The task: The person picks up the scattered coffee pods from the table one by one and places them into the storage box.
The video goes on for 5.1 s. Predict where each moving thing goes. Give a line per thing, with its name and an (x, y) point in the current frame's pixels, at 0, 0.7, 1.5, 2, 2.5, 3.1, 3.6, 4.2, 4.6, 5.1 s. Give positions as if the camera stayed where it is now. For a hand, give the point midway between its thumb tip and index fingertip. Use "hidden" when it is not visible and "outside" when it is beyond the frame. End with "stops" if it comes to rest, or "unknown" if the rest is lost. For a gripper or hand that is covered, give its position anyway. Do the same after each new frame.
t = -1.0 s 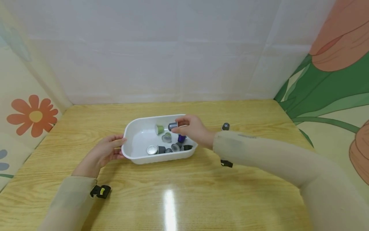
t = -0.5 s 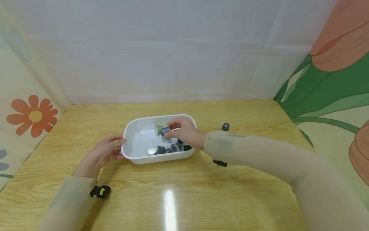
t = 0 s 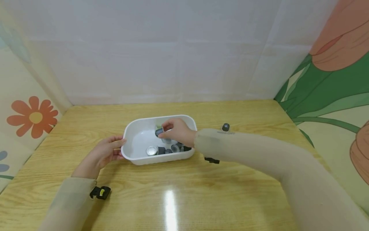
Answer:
dark gray coffee pod: (159, 132) (154, 132) (150, 136) stops
right hand: (153, 131) (148, 132) (156, 128) (168, 126) (177, 127) (183, 130) (192, 127) (205, 126) (212, 126) (218, 127)

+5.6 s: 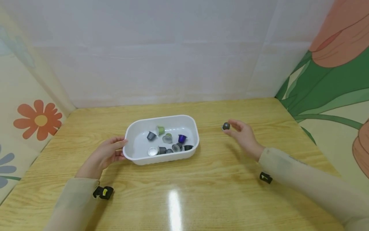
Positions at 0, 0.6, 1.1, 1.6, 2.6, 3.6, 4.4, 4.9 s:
dark gray coffee pod: (226, 126) (226, 126) (226, 126) (226, 125) (226, 126) (221, 119) (210, 117) (203, 117)
right hand: (221, 125) (222, 123) (221, 123) (219, 124) (219, 125) (214, 117) (204, 116) (198, 115)

